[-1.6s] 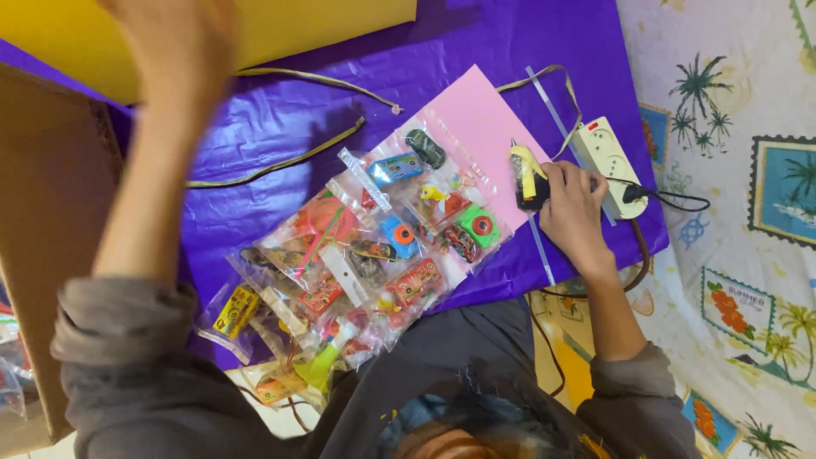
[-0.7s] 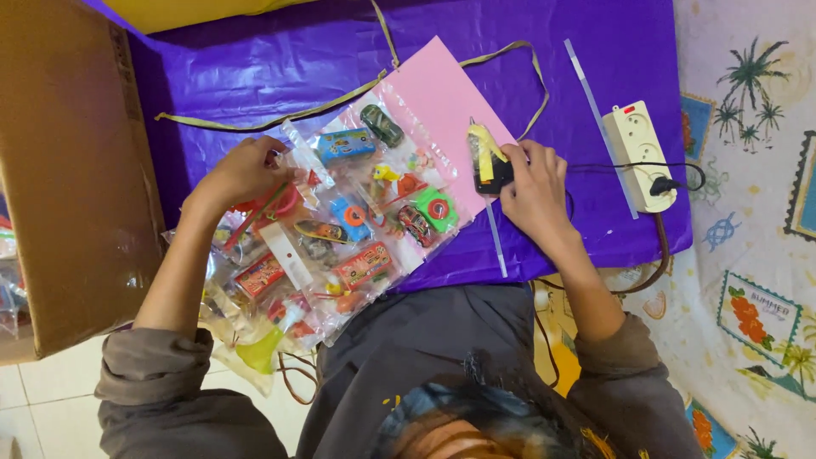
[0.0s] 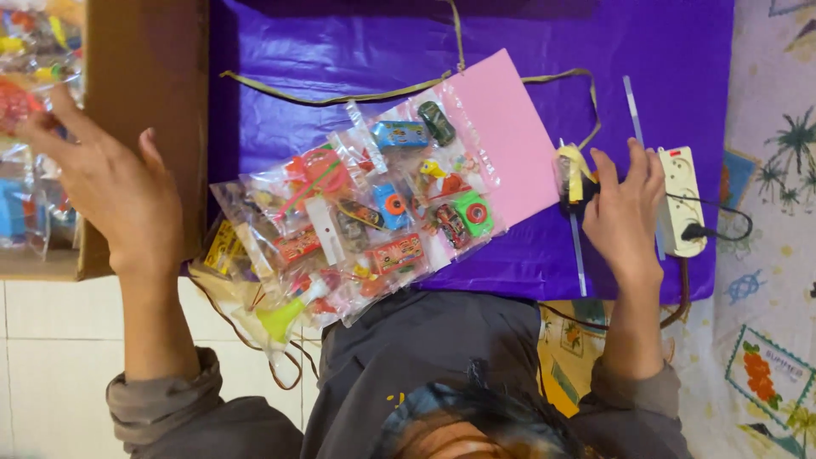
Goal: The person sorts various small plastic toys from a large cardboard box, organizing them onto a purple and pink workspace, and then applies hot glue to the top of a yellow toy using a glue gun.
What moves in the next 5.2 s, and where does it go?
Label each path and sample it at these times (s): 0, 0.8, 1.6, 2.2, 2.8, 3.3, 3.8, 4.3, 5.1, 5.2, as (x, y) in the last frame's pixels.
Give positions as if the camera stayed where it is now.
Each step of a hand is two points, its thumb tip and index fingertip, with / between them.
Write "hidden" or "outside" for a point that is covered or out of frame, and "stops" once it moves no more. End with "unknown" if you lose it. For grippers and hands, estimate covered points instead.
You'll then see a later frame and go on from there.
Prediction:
clear bag with red toy strainer: hidden (17, 136) (17, 136) (75, 152) outside (378, 284) (522, 211) (429, 200) (347, 149) (351, 145)
left hand: (138, 142)/(56, 84) (138, 176)/(111, 152) (136, 209)/(81, 163) (67, 188)/(38, 102) outside (343, 276)/(366, 244) (438, 277)/(424, 235) (421, 259)/(403, 223) (362, 220)/(339, 195) (366, 216)/(342, 191)
right hand: (603, 201)/(599, 154) (513, 198)/(511, 162) (482, 212)/(469, 176) (395, 169)/(359, 150) (449, 131)/(412, 101) (396, 326)/(394, 265) (502, 248)/(509, 234) (495, 254)/(481, 233) (490, 239)/(505, 193) (491, 239)/(506, 193)

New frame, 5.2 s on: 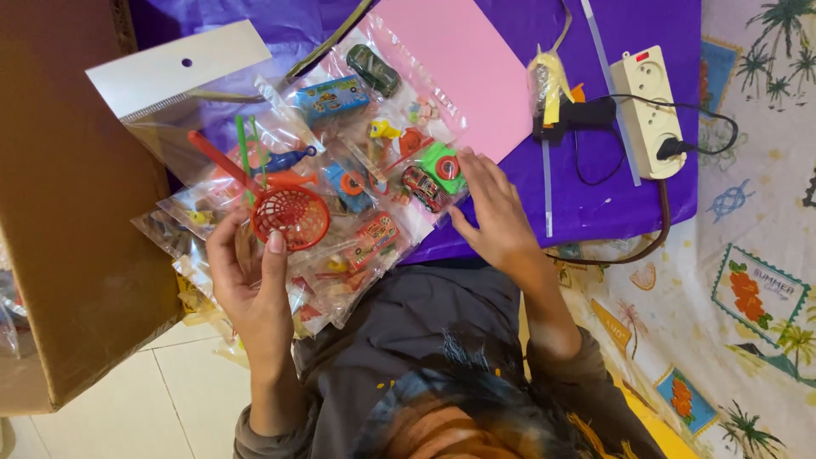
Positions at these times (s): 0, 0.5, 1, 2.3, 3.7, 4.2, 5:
right hand: (453, 207)/(458, 154) (468, 159)/(451, 139) (439, 165)/(422, 134) (465, 133)/(460, 128) (478, 156)/(463, 120) (488, 196)/(473, 168) (466, 212)/(471, 162)

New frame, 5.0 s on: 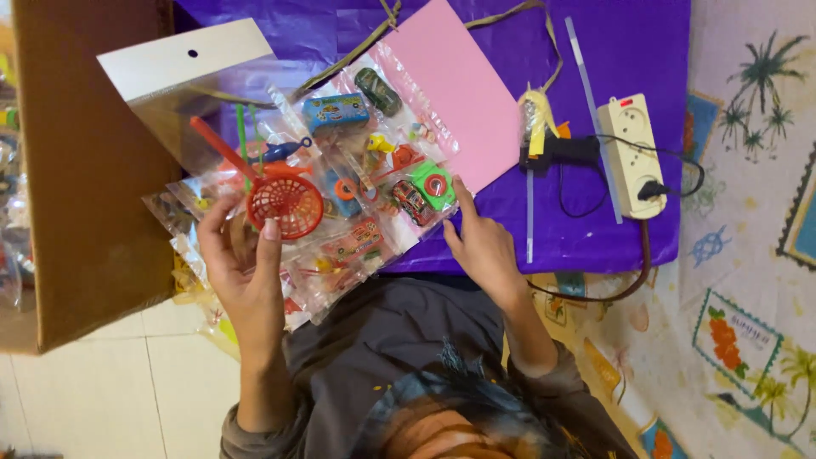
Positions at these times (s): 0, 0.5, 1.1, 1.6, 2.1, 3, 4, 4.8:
clear bag with red toy strainer: (240, 150) (302, 99) (287, 137) (319, 150) (422, 268) (337, 276) (357, 337) (311, 217)
left hand: (277, 220)/(235, 190) (345, 185)/(259, 148) (325, 199)/(285, 177) (306, 213)/(287, 186) (371, 302)/(380, 267) (279, 319)/(282, 300) (278, 369)/(287, 353) (241, 268)/(243, 250)
right hand: (452, 223)/(460, 177) (446, 234)/(457, 177) (442, 235)/(457, 181) (466, 220)/(466, 185) (481, 221)/(477, 210) (450, 250)/(442, 220) (454, 307)/(451, 297) (451, 201)/(444, 186)

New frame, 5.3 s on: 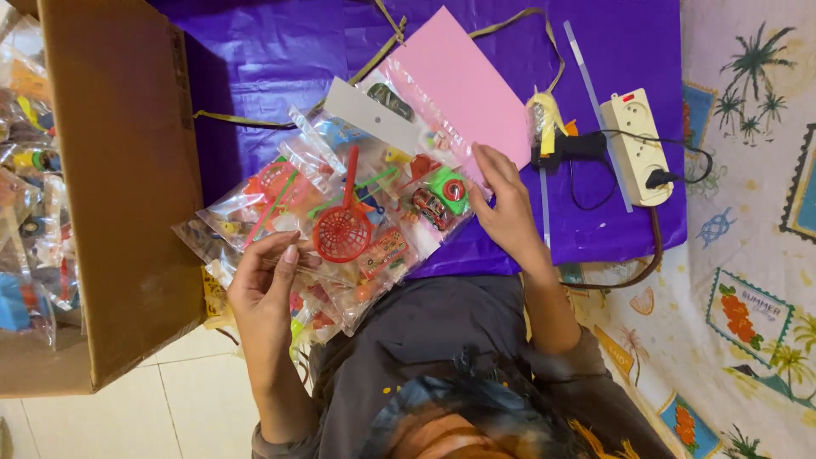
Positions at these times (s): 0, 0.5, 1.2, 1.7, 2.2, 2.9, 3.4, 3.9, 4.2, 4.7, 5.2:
clear bag with red toy strainer: (352, 199) (353, 189) (324, 174) (326, 173) (311, 170) (463, 224) (437, 231) (431, 242) (426, 258) (336, 229) (336, 217)
left hand: (292, 248)/(294, 231) (295, 239)/(296, 222) (277, 232)/(273, 215) (278, 233)/(274, 218) (253, 245)/(239, 225) (390, 302)/(394, 260) (404, 306)/(386, 232) (380, 293)/(382, 252) (385, 294)/(370, 248) (324, 257)/(291, 222) (323, 242)/(293, 211)
right hand: (469, 186)/(467, 149) (456, 186)/(445, 165) (448, 193)/(443, 162) (470, 183)/(471, 146) (506, 187)/(512, 174) (457, 245)/(498, 163) (434, 250)/(488, 159) (466, 232)/(451, 210) (447, 243)/(445, 236) (497, 207)/(485, 194) (545, 272)/(513, 242)

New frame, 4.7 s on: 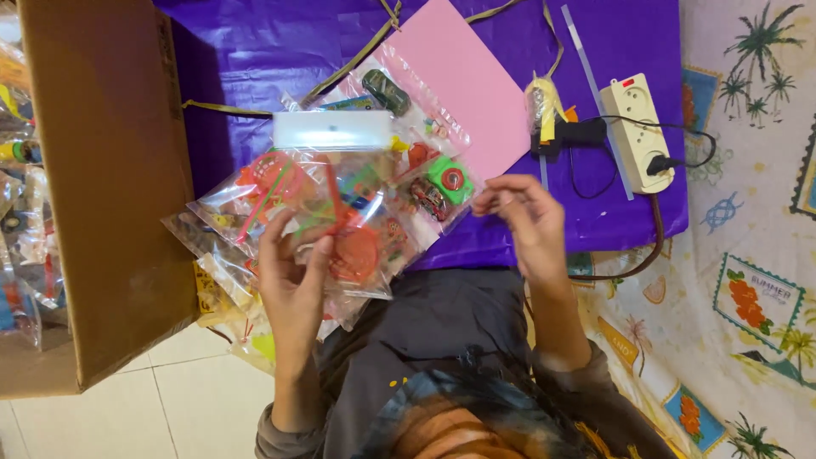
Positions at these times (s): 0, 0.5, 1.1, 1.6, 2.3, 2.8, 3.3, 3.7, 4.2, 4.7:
clear bag with red toy strainer: (340, 214) (340, 202) (335, 198) (406, 238) (344, 210) (341, 244) (342, 318) (351, 317) (388, 314) (371, 306)
left hand: (329, 243)/(295, 207) (327, 228)/(297, 196) (327, 228)/(292, 197) (383, 274)/(366, 227) (143, 353)/(103, 323) (145, 346)/(132, 326) (327, 309)/(300, 252) (335, 301)/(332, 243) (377, 309)/(392, 258) (353, 298)/(370, 244)
right hand: (502, 191)/(490, 180) (554, 251)/(521, 223) (519, 406)/(491, 412) (432, 262)/(483, 181) (359, 241)/(405, 150) (355, 261)/(346, 215) (368, 313)/(343, 285) (401, 299)/(411, 226) (451, 253)/(442, 241) (454, 230)/(446, 205)

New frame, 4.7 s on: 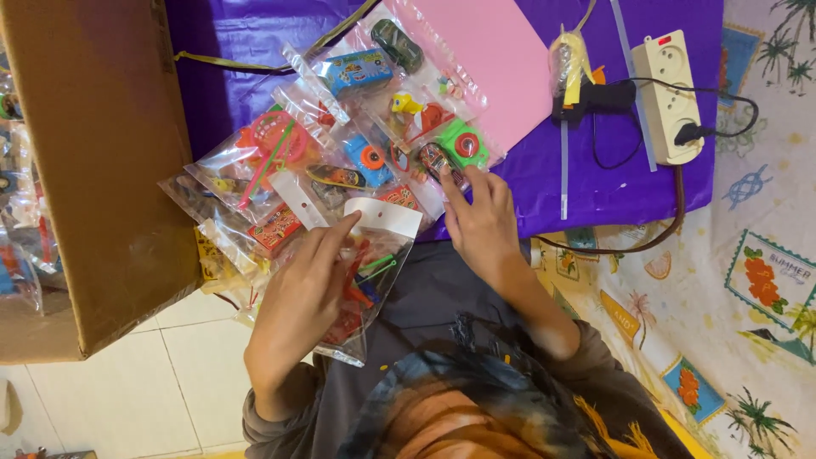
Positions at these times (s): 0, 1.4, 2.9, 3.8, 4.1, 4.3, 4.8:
clear bag with red toy strainer: (357, 278) (327, 252) (431, 176) (454, 164) (452, 165) (445, 173) (397, 218)
left hand: (338, 268)/(357, 211) (210, 283)/(187, 252) (404, 212)/(389, 175) (435, 183)/(427, 147) (396, 185)/(397, 154) (410, 204)/(409, 172) (326, 227)/(348, 197)
right hand: (449, 199)/(440, 171) (351, 258)/(360, 195) (487, 149)/(485, 111) (499, 153)/(480, 113) (498, 156)/(478, 117) (496, 161)/(473, 125) (434, 234)/(415, 181)

